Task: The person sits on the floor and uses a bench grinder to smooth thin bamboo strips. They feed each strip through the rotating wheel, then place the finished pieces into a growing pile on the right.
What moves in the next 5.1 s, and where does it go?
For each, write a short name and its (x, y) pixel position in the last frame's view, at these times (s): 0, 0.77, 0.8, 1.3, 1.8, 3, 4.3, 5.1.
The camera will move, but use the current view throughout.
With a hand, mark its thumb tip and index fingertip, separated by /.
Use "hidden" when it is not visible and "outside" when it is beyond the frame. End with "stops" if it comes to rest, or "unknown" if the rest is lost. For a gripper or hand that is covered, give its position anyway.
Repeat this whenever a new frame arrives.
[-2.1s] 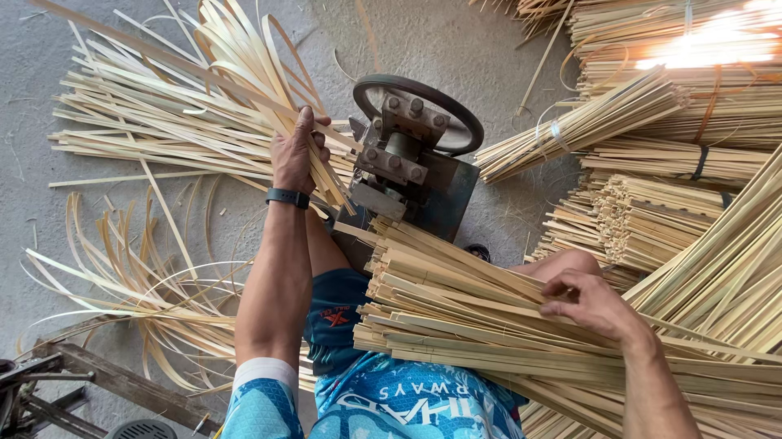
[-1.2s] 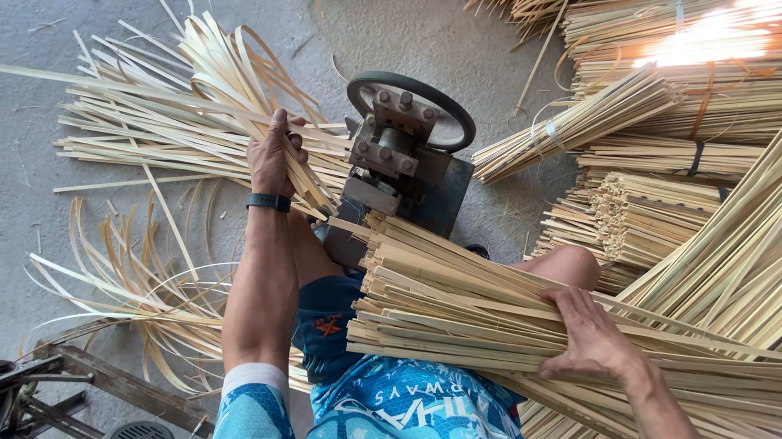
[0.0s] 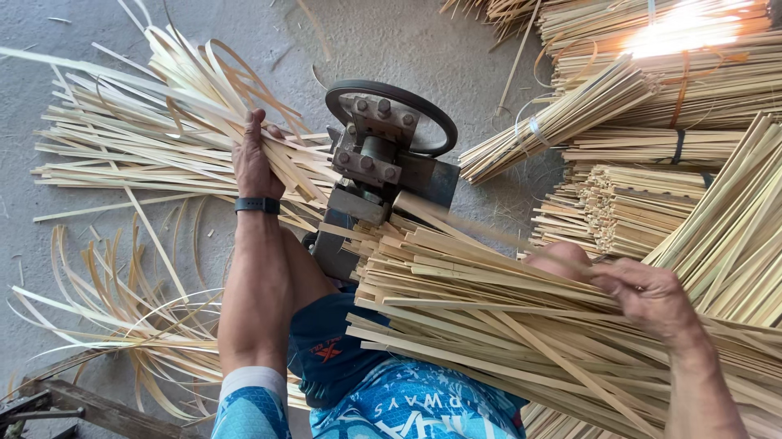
bunch of curly bamboo shavings: (210, 88) (216, 93) (215, 93) (221, 95) (230, 93) (200, 103) (227, 96) (233, 86)
flat bamboo strip: (586, 271) (610, 250) (610, 255) (593, 243) (425, 193) hidden hidden hidden
flat bamboo strip: hidden hidden hidden hidden hidden (579, 258) (547, 225) (214, 107)
left hand: (249, 116)/(261, 113) (258, 126)/(268, 129) (263, 126)/(269, 131) (282, 134)/(273, 124) (285, 132)/(287, 128) (241, 127)/(254, 124) (298, 142)/(284, 128) (287, 128)/(285, 123)
right hand: (601, 284)/(592, 279) (612, 258)/(616, 252) (607, 259)/(611, 253) (569, 246)/(572, 236) (563, 237)/(565, 233) (584, 260)/(575, 254) (530, 220)/(556, 245) (531, 274)/(530, 258)

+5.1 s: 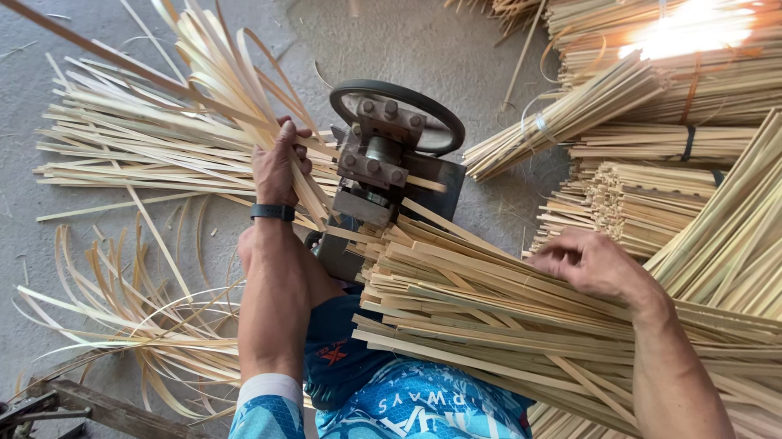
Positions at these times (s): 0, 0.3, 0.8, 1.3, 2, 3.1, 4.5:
bunch of curly bamboo shavings: (232, 83) (223, 81) (208, 93) (218, 94) (226, 92) (230, 80) (157, 129)
flat bamboo strip: (214, 105) (163, 91) hidden hidden hidden hidden hidden
flat bamboo strip: hidden hidden (630, 274) (584, 272) (581, 233) (272, 133) hidden
left hand: (288, 125)/(286, 119) (268, 116)/(271, 119) (245, 122)/(262, 116) (271, 129)/(271, 139) (297, 143)/(284, 129) (287, 129)/(283, 123) (204, 139)/(209, 131)
right hand: (536, 268)/(535, 252) (548, 282)/(541, 271) (583, 275)/(579, 264) (556, 278)/(547, 257) (524, 229)/(526, 215) (554, 237)/(558, 228) (533, 227)/(537, 214)

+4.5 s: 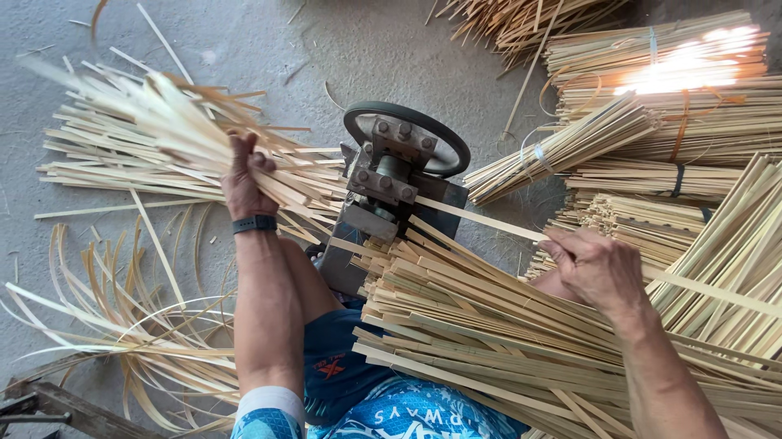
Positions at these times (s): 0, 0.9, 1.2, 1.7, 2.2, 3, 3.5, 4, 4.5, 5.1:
bunch of curly bamboo shavings: (189, 128) (248, 99) (243, 98) (210, 117) (245, 110) (256, 102) (250, 103) (218, 110) (237, 106) (246, 104)
flat bamboo strip: (593, 252) (235, 116) (182, 104) hidden hidden hidden hidden hidden hidden hidden
flat bamboo strip: hidden hidden (613, 290) (622, 249) (592, 258) (281, 132) (184, 108) hidden hidden hidden
flat bamboo strip: hidden hidden hidden hidden hidden hidden hidden (622, 272) (619, 258) (591, 259)
left hand: (233, 141)/(236, 133) (300, 134)/(297, 131) (287, 131)/(290, 134) (253, 132)/(260, 138) (307, 143)/(295, 134) (305, 135)/(304, 132) (292, 130)/(292, 133) (254, 130)/(269, 130) (284, 138)/(285, 136) (308, 147)/(290, 130)
right hand: (545, 250)/(549, 237) (547, 296)/(537, 290) (595, 283)/(585, 278) (605, 251)/(621, 240) (532, 250)/(542, 240) (557, 295)/(554, 281) (573, 331)/(570, 328) (598, 265)/(592, 250) (578, 255)/(581, 240) (528, 250)/(538, 239)

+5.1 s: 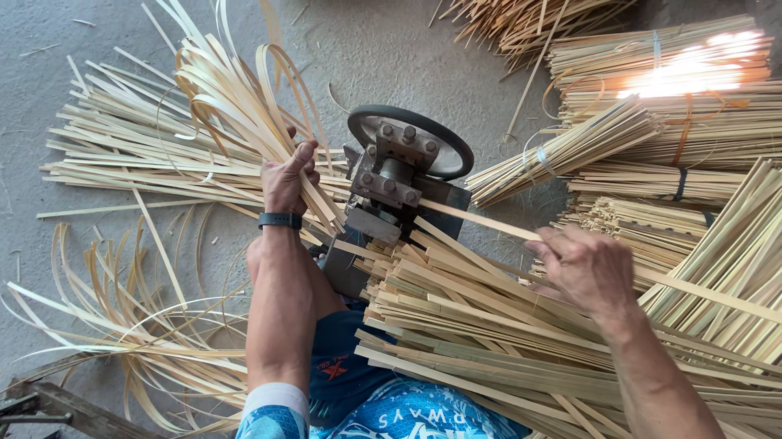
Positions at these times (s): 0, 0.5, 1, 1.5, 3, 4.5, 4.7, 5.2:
bunch of curly bamboo shavings: (247, 104) (247, 101) (239, 104) (74, 154) (109, 325) stops
flat bamboo strip: (593, 259) (440, 209) (242, 125) hidden hidden hidden hidden hidden
flat bamboo strip: hidden hidden hidden hidden hidden (436, 207) (416, 200) (209, 114)
left hand: (310, 146)/(291, 130) (311, 143)/(301, 133) (308, 142)/(301, 132) (66, 120)/(88, 115) (237, 293)/(198, 314) (305, 142)/(317, 137) (304, 142)/(316, 137) (291, 139)/(299, 131)
right hand: (529, 249)/(540, 238) (537, 250)/(557, 253) (538, 268)/(548, 270) (537, 287)/(546, 285) (567, 290)/(565, 285) (542, 257)/(556, 249) (548, 259)/(558, 252) (585, 316)/(581, 314)

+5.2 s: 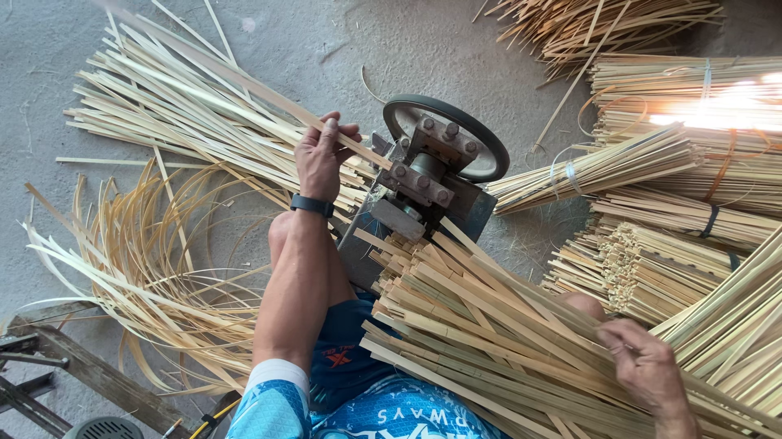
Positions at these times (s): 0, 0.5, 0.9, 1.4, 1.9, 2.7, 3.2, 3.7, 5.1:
flat bamboo strip: (250, 85) (256, 91) (281, 81) (283, 63) (266, 60) hidden hidden hidden hidden
flat bamboo strip: hidden (621, 276) (552, 257) (399, 179) (235, 85) hidden hidden hidden hidden
flat bamboo strip: hidden hidden hidden hidden hidden (625, 280) (596, 275) (458, 213) hidden
small bunch of curly bamboo shavings: hidden hidden hidden hidden hidden (273, 92) (285, 93) (295, 76) (277, 87)
left hand: (327, 122)/(336, 115) (291, 123)/(310, 122) (337, 131)/(342, 133) (328, 129)/(342, 131) (315, 130)/(331, 131) (302, 120)/(324, 127) (327, 123)/(337, 131) (329, 127)/(346, 135) (303, 116)/(321, 119)
right hand: (598, 341)/(593, 337) (571, 265)/(571, 253) (553, 265)/(562, 261) (552, 264)/(562, 262) (571, 346)/(570, 335) (583, 277)/(595, 260) (535, 259)/(543, 248) (555, 262)/(569, 272) (579, 273)/(580, 267)

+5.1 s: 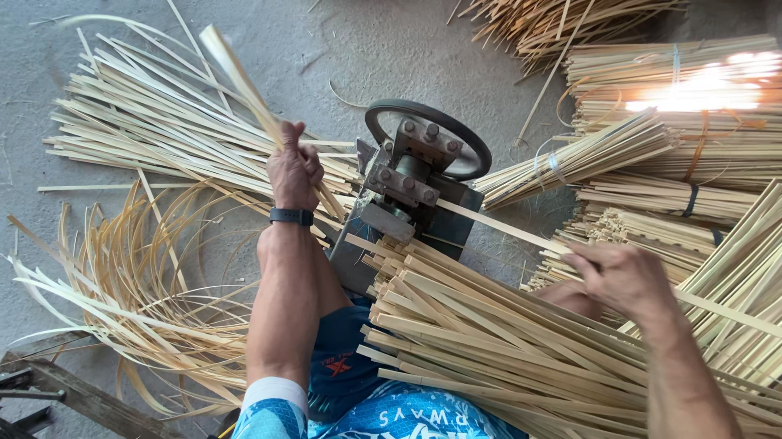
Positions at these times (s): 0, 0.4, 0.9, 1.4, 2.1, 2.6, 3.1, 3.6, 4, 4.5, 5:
flat bamboo strip: (605, 267) (532, 235) (366, 165) (207, 88) hidden hidden hidden hidden hidden hidden hidden
flat bamboo strip: hidden hidden hidden hidden (593, 260) (507, 230) (265, 109) (217, 103) hidden hidden hidden
flat bamboo strip: hidden hidden hidden hidden hidden hidden hidden hidden (623, 278) (552, 245) (370, 168)
small bunch of curly bamboo shavings: (254, 100) (294, 101) (282, 98) (270, 93) (265, 105) (274, 95) (284, 102) (258, 106) (251, 110) (277, 108) (281, 104)
left hand: (282, 126)/(301, 128) (332, 130)/(333, 134) (311, 128)/(328, 130) (301, 125)/(317, 128) (301, 125)/(311, 139) (314, 133)/(331, 139) (316, 131)/(333, 135) (283, 120)/(304, 124) (274, 125)/(295, 129) (316, 132)/(319, 138) (311, 127)/(325, 133)
right hand: (566, 259)/(568, 254) (530, 244)/(536, 236) (533, 248)/(540, 251) (536, 289)/(532, 284) (532, 241)/(535, 239) (527, 237)/(534, 246) (526, 275)/(530, 268) (550, 323)/(553, 322) (595, 278)/(595, 268) (540, 250)/(550, 240) (555, 255)/(568, 257)

